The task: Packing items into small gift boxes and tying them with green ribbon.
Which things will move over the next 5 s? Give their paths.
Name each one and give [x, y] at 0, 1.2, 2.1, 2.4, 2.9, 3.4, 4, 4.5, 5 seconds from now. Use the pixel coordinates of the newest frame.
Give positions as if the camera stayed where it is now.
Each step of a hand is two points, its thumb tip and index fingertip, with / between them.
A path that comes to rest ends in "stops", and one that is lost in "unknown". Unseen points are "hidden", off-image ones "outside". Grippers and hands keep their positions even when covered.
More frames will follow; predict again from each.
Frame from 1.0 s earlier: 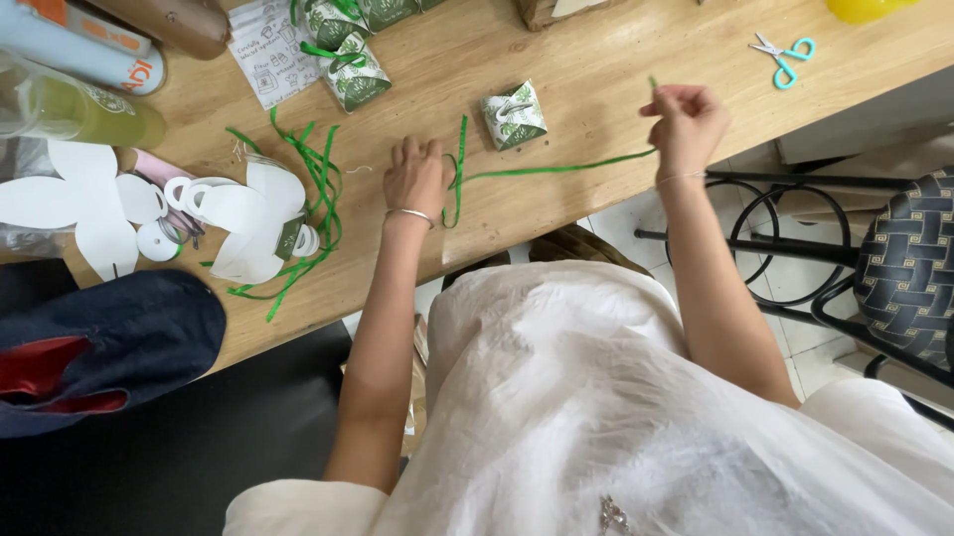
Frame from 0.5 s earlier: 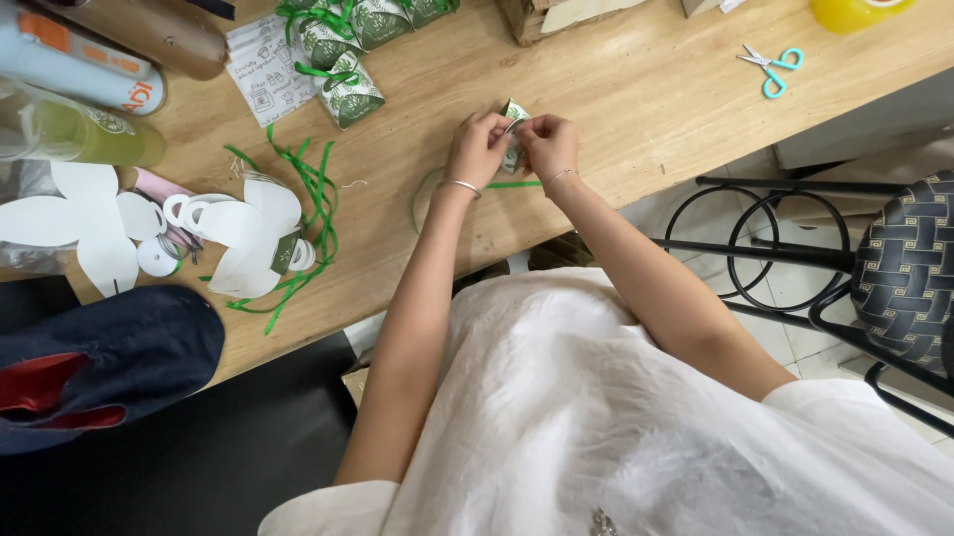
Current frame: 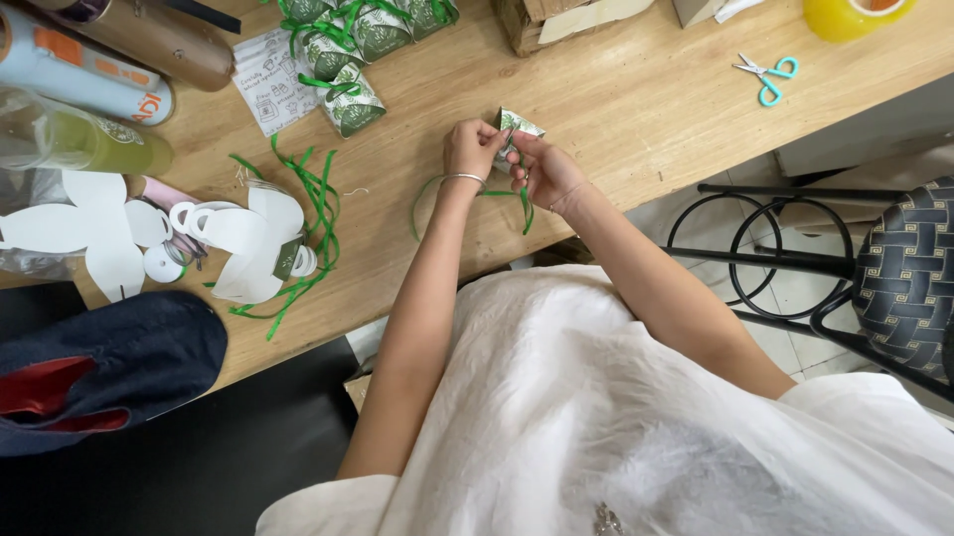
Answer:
small green and white gift box: [516, 141] [527, 159] [521, 138] [514, 148] stops
green ribbon: [525, 201] [514, 133] [527, 111] [523, 91] [522, 104] [520, 103] [519, 111] [526, 124] [524, 135]
left hand: [507, 131]/[496, 136] [463, 72]/[463, 79] [522, 73]/[520, 71] [521, 67]/[520, 62] [524, 77]/[509, 68] [537, 110]/[532, 81] [523, 93]/[500, 85] [451, 120]/[429, 117] [412, 163]/[397, 163]
right hand: [517, 139]/[512, 135] [554, 158]/[555, 142] [561, 55]/[548, 83] [545, 67]/[536, 78] [534, 102]/[526, 63] [532, 108]/[535, 109] [534, 107]/[535, 103] [660, 105]/[655, 96] [676, 95]/[673, 87]

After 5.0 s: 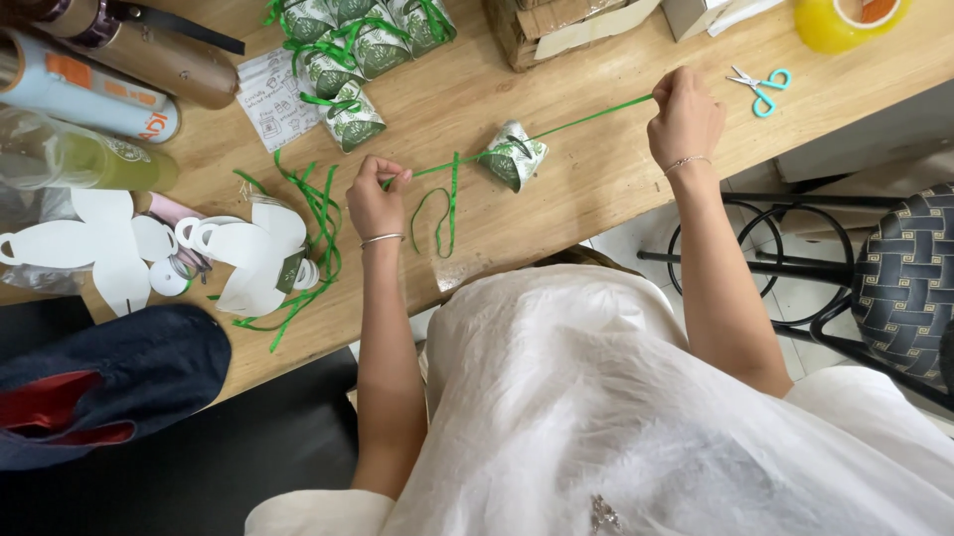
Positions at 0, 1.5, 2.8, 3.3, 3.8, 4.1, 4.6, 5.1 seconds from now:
small green and white gift box: [513, 156] [499, 165] [503, 168] [503, 172] [506, 166] [505, 162] [491, 151] [490, 150]
green ribbon: [519, 141] [500, 157] [506, 138] [502, 145] [505, 145] [508, 143] [493, 144] [491, 132]
left hand: [409, 172]/[394, 172] [485, 171]/[471, 175] [509, 145]/[502, 138] [504, 141]/[497, 136] [503, 148]/[498, 137] [501, 141]/[495, 133] [492, 137]/[496, 143] [478, 134]/[473, 131]
right hand: [667, 99]/[664, 91] [524, 153]/[524, 149] [516, 134]/[511, 125] [510, 152]/[514, 131] [513, 145]/[515, 135] [522, 139]/[519, 134] [498, 150]/[502, 149] [511, 127]/[512, 133]

